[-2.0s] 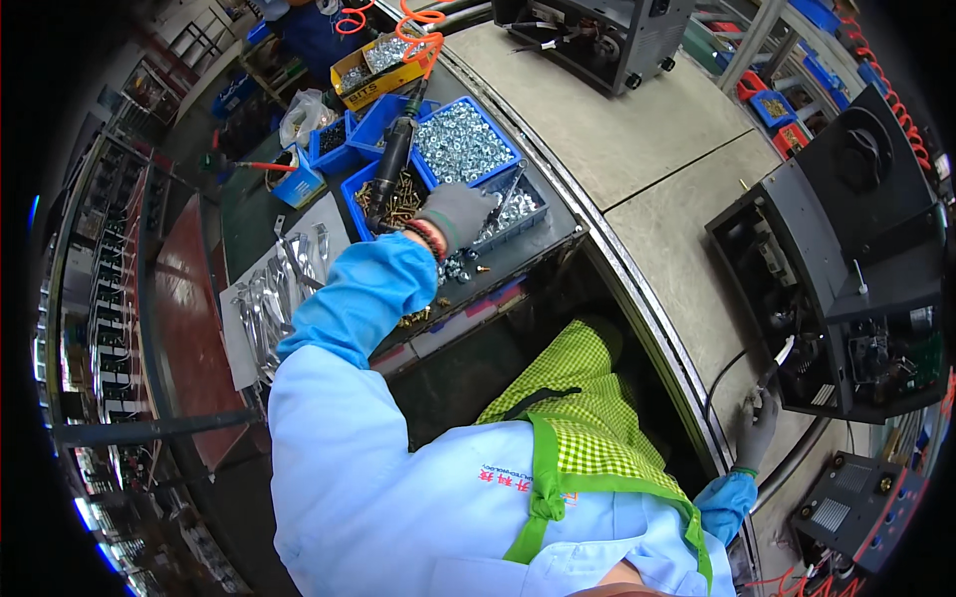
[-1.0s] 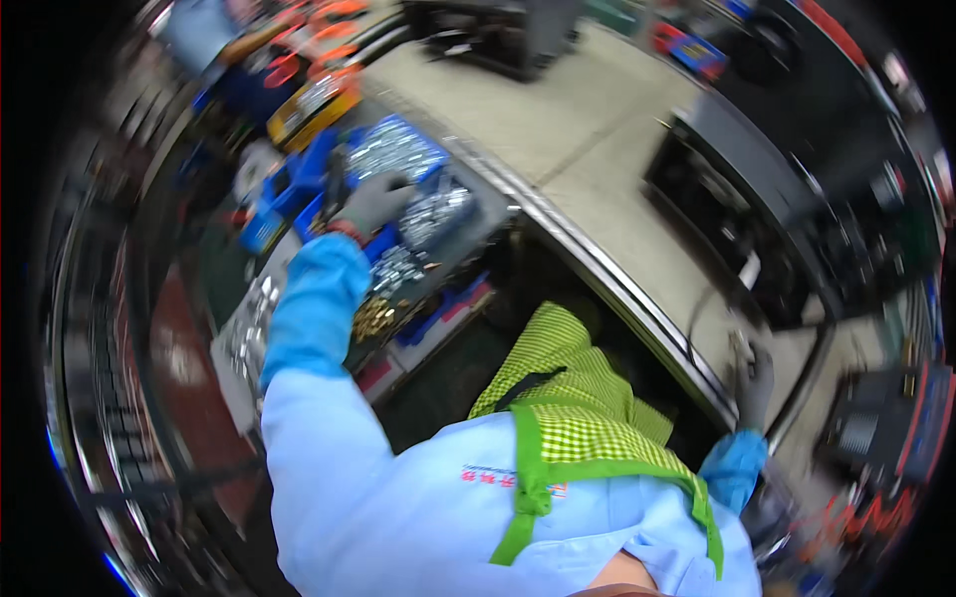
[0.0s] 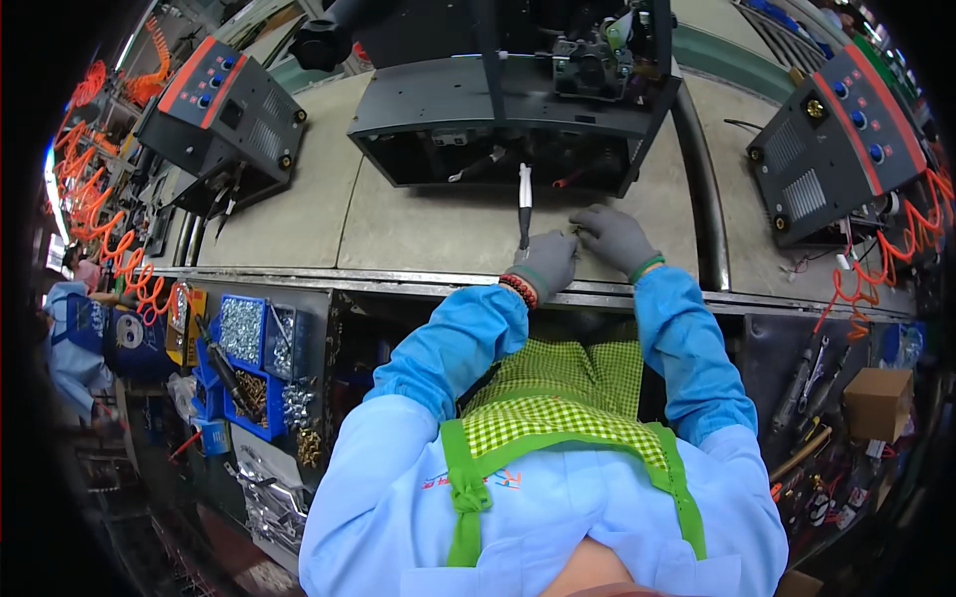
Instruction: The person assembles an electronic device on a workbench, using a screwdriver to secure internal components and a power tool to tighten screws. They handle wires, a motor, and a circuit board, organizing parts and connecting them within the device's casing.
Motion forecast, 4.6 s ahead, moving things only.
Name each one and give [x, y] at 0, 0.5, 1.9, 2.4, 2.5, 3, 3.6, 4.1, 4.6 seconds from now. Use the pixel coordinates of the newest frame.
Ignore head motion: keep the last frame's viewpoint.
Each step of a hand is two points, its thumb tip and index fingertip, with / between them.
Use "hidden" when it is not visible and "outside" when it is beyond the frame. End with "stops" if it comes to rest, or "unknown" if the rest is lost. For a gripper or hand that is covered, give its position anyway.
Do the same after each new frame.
brass screw: hidden hidden hidden [351, 355] [404, 339] [600, 223] hidden hidden hidden
left hand: [568, 254]/[563, 249] [542, 275]/[532, 247] [271, 385]/[267, 385] [334, 362]/[340, 347] [387, 344]/[404, 331] [534, 196]/[537, 149] [572, 97]/[570, 56] [572, 91]/[572, 62] [576, 89]/[577, 63]
right hand: [581, 232]/[574, 216] [598, 218]/[582, 193] [423, 343]/[423, 342] [393, 371]/[384, 344] [403, 360]/[389, 325] [590, 228]/[572, 215] [568, 161]/[572, 161] [567, 150]/[578, 158] [577, 149]/[584, 154]

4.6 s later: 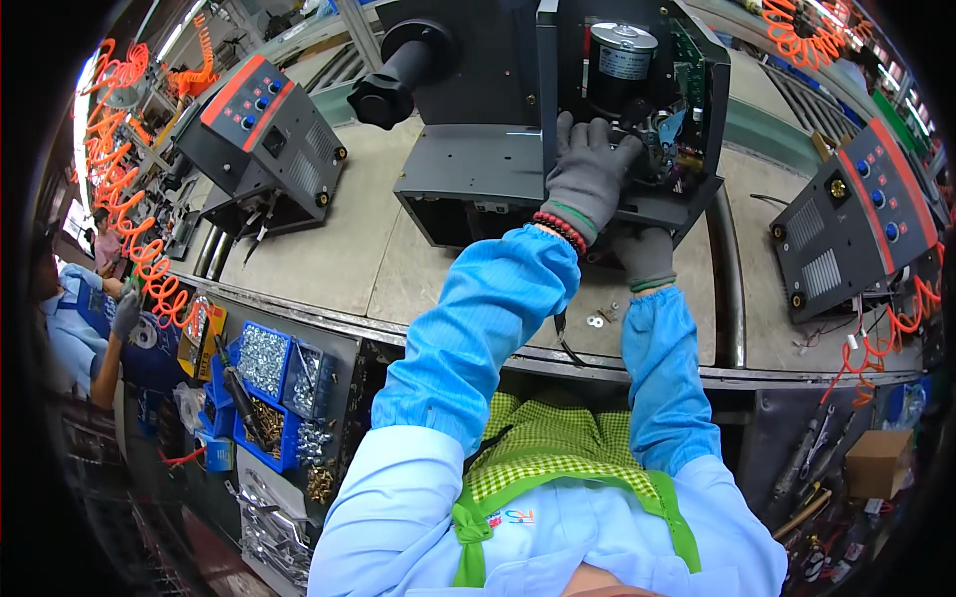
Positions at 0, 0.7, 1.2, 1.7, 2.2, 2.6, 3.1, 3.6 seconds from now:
left hand: [625, 171]/[629, 145] [619, 314]/[619, 297] [592, 312]/[593, 309] [641, 187]/[643, 172] [656, 186]/[657, 173] [660, 182]/[658, 174] stops
right hand: [617, 227]/[622, 231] [625, 214]/[635, 190] [642, 198]/[632, 189] [631, 212]/[642, 192] [628, 220]/[644, 191] [633, 218]/[642, 191] [630, 221]/[641, 195] [641, 214]/[643, 191]

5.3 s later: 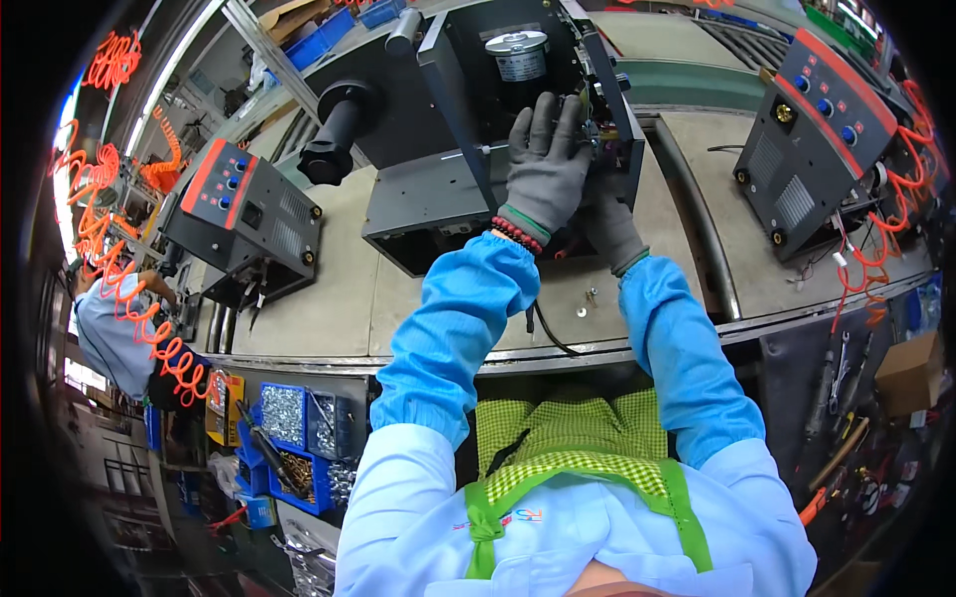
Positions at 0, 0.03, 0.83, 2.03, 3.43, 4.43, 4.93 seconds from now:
left hand: [574, 160]/[584, 141] [578, 161]/[588, 137] [569, 158]/[576, 148] [592, 187]/[583, 160] [597, 188]/[586, 164] [606, 184]/[599, 155] [602, 179]/[604, 140]
right hand: [570, 210]/[573, 192] [571, 209]/[574, 191] [551, 206]/[542, 200] [548, 202]/[556, 173] [550, 202]/[568, 156] [554, 217]/[569, 165] [568, 234]/[570, 195]

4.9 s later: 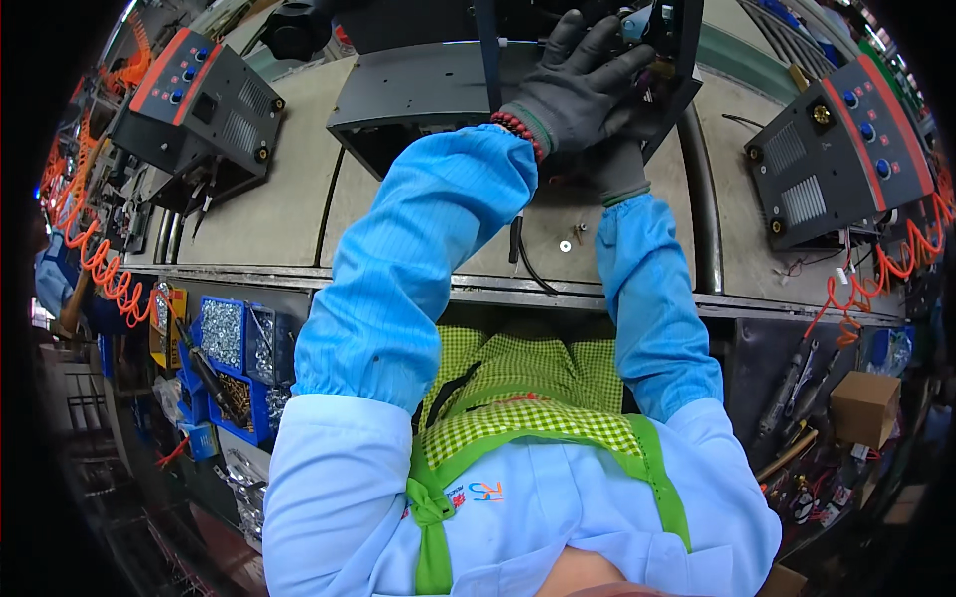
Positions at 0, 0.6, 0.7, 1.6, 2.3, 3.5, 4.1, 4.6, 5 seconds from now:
left hand: [620, 111]/[633, 72] [534, 63]/[541, 34] [521, 80]/[529, 53] [536, 95]/[543, 80] [549, 101]/[551, 76] [552, 105]/[556, 88] [552, 84]/[553, 72] [549, 93]/[550, 81] [576, 228]/[577, 214]
right hand: [558, 162]/[568, 121] [577, 237]/[568, 230] [576, 235]/[568, 227] [537, 154]/[545, 146] [557, 128]/[535, 123] [577, 107]/[548, 100] [565, 114]/[538, 102] [577, 112]/[547, 101] [572, 103]/[544, 94]

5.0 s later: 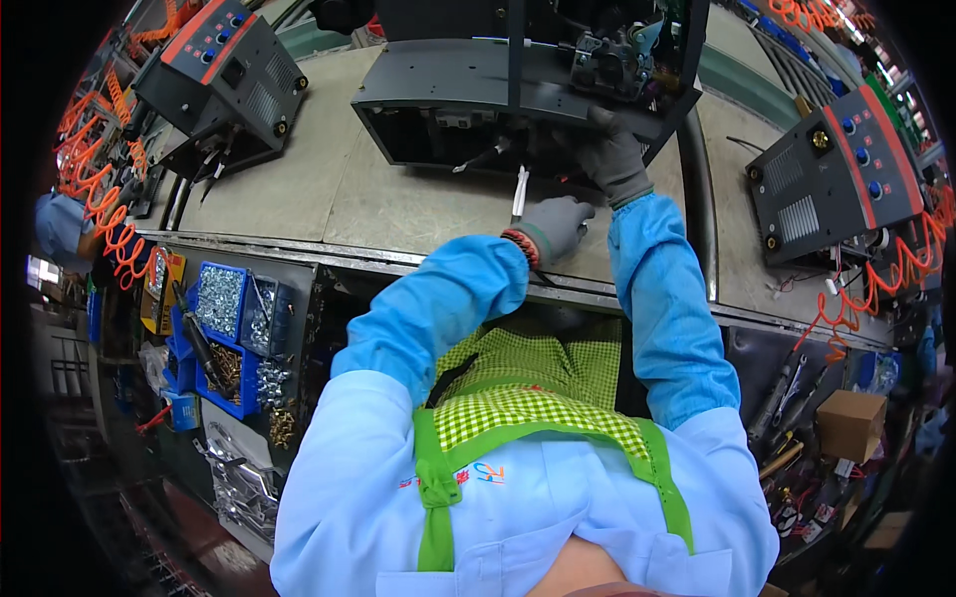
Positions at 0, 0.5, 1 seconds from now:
small silver nut: [583, 227] [583, 192] hidden
left hand: [587, 228]/[589, 216] [586, 197]/[584, 180] [588, 93]/[585, 83]

